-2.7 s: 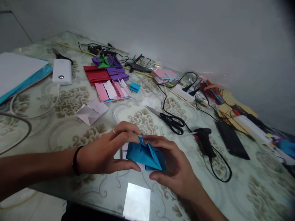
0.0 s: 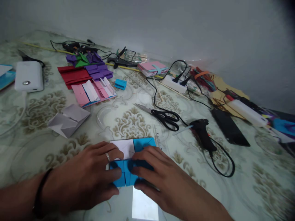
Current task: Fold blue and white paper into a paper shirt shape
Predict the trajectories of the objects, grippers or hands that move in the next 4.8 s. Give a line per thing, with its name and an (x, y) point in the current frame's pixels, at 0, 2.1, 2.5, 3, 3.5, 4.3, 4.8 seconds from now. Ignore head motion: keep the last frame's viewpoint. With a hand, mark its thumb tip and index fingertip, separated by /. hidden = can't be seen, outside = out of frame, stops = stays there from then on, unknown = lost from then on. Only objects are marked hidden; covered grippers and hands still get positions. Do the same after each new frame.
blue folded paper piece: (126, 173) (124, 173) (125, 173) (125, 173) (124, 174) (131, 172) (133, 172)
left hand: (116, 179)/(119, 180) (121, 198)/(117, 181) (115, 189)/(118, 185) (113, 194)/(118, 192) (111, 190)/(112, 189) (110, 186)/(117, 188) (109, 186)/(123, 188)
right hand: (135, 183)/(130, 176) (133, 182)/(125, 180) (133, 180)/(126, 179) (133, 178)/(125, 175) (134, 181)/(124, 176) (138, 167)/(130, 160) (139, 168)/(131, 164)

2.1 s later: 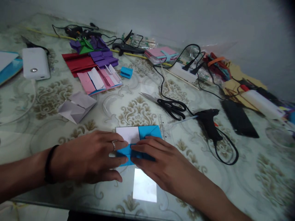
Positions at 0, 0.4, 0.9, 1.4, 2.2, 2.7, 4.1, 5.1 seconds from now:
blue and white folded paper panel: (139, 141) (139, 141) (139, 141) (139, 141) (139, 143) (140, 144) (144, 165) (126, 162)
blue folded paper piece: (130, 155) (131, 155) (131, 155) (130, 156) (137, 154) (139, 155) (130, 163) (112, 162)
left hand: (128, 173)/(123, 161) (122, 167)/(125, 165) (121, 171)/(125, 170) (119, 168)/(119, 168) (118, 164)/(124, 167) (117, 165)/(129, 167) (129, 154)/(121, 156) (123, 140)/(108, 148)
right hand: (138, 163)/(131, 161) (138, 161)/(132, 161) (138, 160)/(131, 157) (139, 162)/(130, 158) (143, 151)/(136, 144) (144, 151)/(137, 148) (146, 176)/(145, 167) (119, 154)/(121, 150)

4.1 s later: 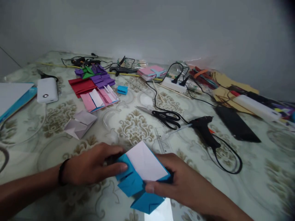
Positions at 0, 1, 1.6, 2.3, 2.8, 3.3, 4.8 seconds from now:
blue and white folded paper panel: (143, 178) (124, 175) (122, 170) (119, 174) (122, 158) (120, 171) (117, 173)
blue folded paper piece: (128, 176) (111, 175) (111, 170) (109, 173) (112, 153) (110, 165) (107, 165)
left hand: (127, 166)/(120, 169) (120, 153)/(107, 161) (121, 148)/(121, 141) (121, 150)/(118, 147) (121, 143)/(123, 142) (121, 156)/(119, 161) (120, 149)/(105, 157)
right hand: (142, 188)/(144, 180) (117, 167)/(120, 163) (123, 150)/(122, 139) (122, 151)/(123, 145) (131, 138)/(132, 129) (126, 145)/(132, 154) (124, 149)/(132, 157)

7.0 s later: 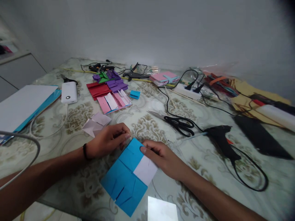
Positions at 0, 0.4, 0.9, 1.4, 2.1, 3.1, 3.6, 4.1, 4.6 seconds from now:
blue and white folded paper panel: (131, 174) (132, 173) (134, 173) (132, 183) (132, 183) (133, 184) (132, 185) (135, 187) (135, 186)
blue folded paper piece: (123, 165) (123, 164) (124, 164) (122, 176) (123, 176) (123, 178) (123, 178) (125, 182) (125, 181)
left hand: (131, 135)/(127, 140) (128, 129)/(121, 143) (130, 132)/(124, 139) (135, 148)/(127, 151) (134, 148)/(126, 152) (132, 150)/(126, 153) (132, 149)/(126, 152) (131, 153)/(126, 154) (132, 148)/(124, 153)
right hand: (139, 147)/(149, 158) (140, 147)/(147, 157) (140, 146)/(141, 152) (135, 156)/(134, 151) stops

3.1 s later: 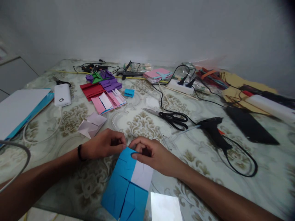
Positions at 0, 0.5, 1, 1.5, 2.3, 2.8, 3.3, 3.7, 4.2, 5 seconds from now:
blue and white folded paper panel: (130, 182) (129, 182) (132, 184) (132, 183) (133, 184) (133, 185) (133, 184) (132, 173) stops
blue folded paper piece: (120, 176) (120, 177) (121, 180) (122, 179) (123, 182) (123, 182) (123, 181) (122, 167) stops
left hand: (128, 148)/(122, 151) (128, 147)/(122, 151) (127, 151)/(122, 152) (128, 146)/(120, 152) (126, 152)/(121, 154) (126, 151)/(121, 155) (124, 149)/(119, 154) (129, 146)/(116, 150) (127, 140)/(117, 150) (127, 145)/(123, 146)
right hand: (130, 156)/(129, 150) (130, 155)/(129, 150) (130, 157)/(129, 151) (131, 156)/(129, 150) (131, 156)/(129, 150) (131, 156)/(129, 150) (130, 156)/(129, 151) (135, 145)/(134, 138) stops

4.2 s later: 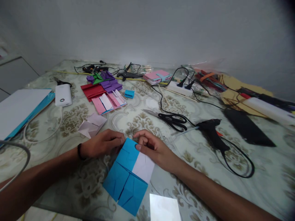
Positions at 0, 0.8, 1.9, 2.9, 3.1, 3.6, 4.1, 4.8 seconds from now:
left hand: (127, 140)/(117, 150) (127, 145)/(122, 146) (126, 145)/(123, 146) (121, 148)/(120, 150) (120, 149)/(120, 150) (124, 146)/(122, 148) (126, 145)/(123, 147) (127, 144)/(122, 146)

